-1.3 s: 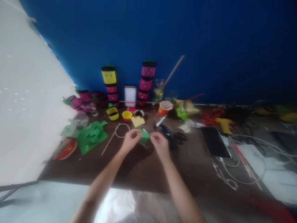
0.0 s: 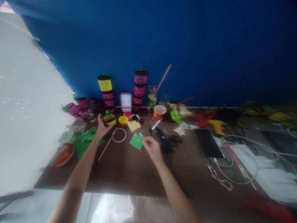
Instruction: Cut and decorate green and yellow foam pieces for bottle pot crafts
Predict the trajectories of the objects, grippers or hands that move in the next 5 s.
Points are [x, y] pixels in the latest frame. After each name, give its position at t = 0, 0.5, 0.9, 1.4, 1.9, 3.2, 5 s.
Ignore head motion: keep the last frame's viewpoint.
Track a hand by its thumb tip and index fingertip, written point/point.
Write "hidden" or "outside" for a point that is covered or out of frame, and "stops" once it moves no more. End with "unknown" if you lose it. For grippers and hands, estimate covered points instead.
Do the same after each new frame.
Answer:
yellow bottle pot with black rim: [110, 120] [109, 122] [125, 127] [126, 129] [126, 130] [124, 131] [107, 118]
left hand: [113, 125]/[101, 113] [112, 126]/[100, 117] [127, 134]/[112, 120] [128, 136]/[114, 122] [128, 137]/[115, 122] [127, 137]/[114, 124] [114, 127]/[103, 116]
right hand: [143, 141]/[144, 141] [140, 141]/[140, 141] [131, 134]/[131, 135] [131, 136]/[131, 137] [131, 136]/[131, 136] [129, 137]/[130, 138] [139, 139]/[139, 141]

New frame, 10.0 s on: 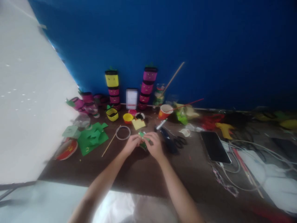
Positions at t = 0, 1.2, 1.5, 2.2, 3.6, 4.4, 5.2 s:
yellow bottle pot with black rim: [112, 115] [112, 115] [112, 115] [112, 115] [135, 129] [135, 131] [135, 132]
left hand: [141, 138]/[141, 142] [133, 134]/[133, 139] [113, 121]/[103, 113] [115, 118]/[102, 110] [136, 134]/[127, 118] [136, 134]/[127, 120] [135, 134]/[127, 123]
right hand: [145, 138]/[142, 138] [147, 138]/[147, 139] [147, 137]/[147, 138] [146, 139]/[146, 141] [143, 133]/[142, 134] [144, 135]/[143, 134] [140, 143]/[137, 133]

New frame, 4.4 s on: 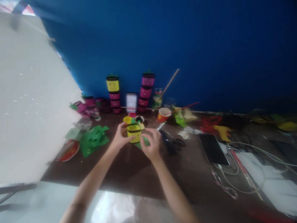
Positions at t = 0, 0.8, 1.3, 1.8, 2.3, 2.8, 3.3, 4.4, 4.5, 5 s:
yellow bottle pot with black rim: [134, 133] [134, 134] [119, 123] [114, 117] stops
pale yellow foam piece: [138, 127] [138, 127] [138, 127] [138, 127] [138, 127] [138, 127] [138, 127] [144, 141] stops
left hand: [135, 136]/[127, 123] [134, 136]/[127, 125] [121, 126]/[111, 117] [117, 121]/[106, 111] [115, 125]/[108, 115] [139, 139]/[141, 136] [137, 134]/[137, 131] [138, 137]/[135, 144] [136, 137]/[135, 142] [142, 153]/[145, 146]
right hand: [143, 137]/[141, 136] [140, 144]/[136, 135] [150, 143]/[149, 133] [146, 142]/[144, 135] [155, 137]/[154, 132] [155, 135]/[152, 134] [148, 137]/[146, 136] [161, 138]/[160, 135] [158, 137]/[158, 135] [159, 136]/[156, 129]

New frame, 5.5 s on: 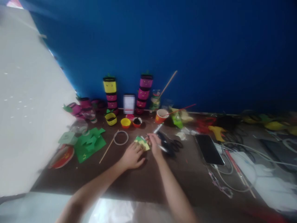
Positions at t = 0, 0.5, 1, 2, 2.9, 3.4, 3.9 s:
slim white pen: [158, 146] [156, 142] stops
right hand: [150, 135]/[147, 137] [146, 136]/[149, 144] [144, 136]/[148, 143] stops

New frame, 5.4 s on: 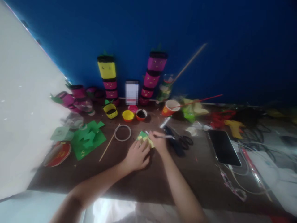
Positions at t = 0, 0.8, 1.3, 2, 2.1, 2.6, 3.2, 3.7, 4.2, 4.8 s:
pale yellow foam piece: [147, 142] [147, 142] [147, 142] [147, 142] [148, 142] [146, 138] [146, 139] [144, 136] [141, 138] [144, 141]
slim white pen: [162, 137] [162, 137] [161, 136] [173, 146] [169, 147] [172, 158] stops
black scissors: [183, 141] [183, 141] [183, 141] [183, 141] [183, 141] [183, 141] [184, 142] [165, 136] [161, 146] [157, 147]
left hand: [149, 157]/[151, 146] [149, 157]/[151, 146] [149, 157]/[150, 146] [147, 153]/[147, 147] [145, 151]/[147, 146] [143, 141]/[139, 135] [142, 137]/[141, 131] [141, 137]/[143, 132] [141, 136]/[139, 133] [144, 138]/[141, 135]
right hand: [151, 132]/[154, 140] [151, 132]/[154, 139] [151, 132]/[154, 139] [161, 130]/[158, 127] [160, 130]/[159, 126] [166, 135]/[158, 125] [182, 142]/[183, 143] [161, 140]/[161, 140] [161, 145]/[159, 153] [154, 147]/[154, 153]

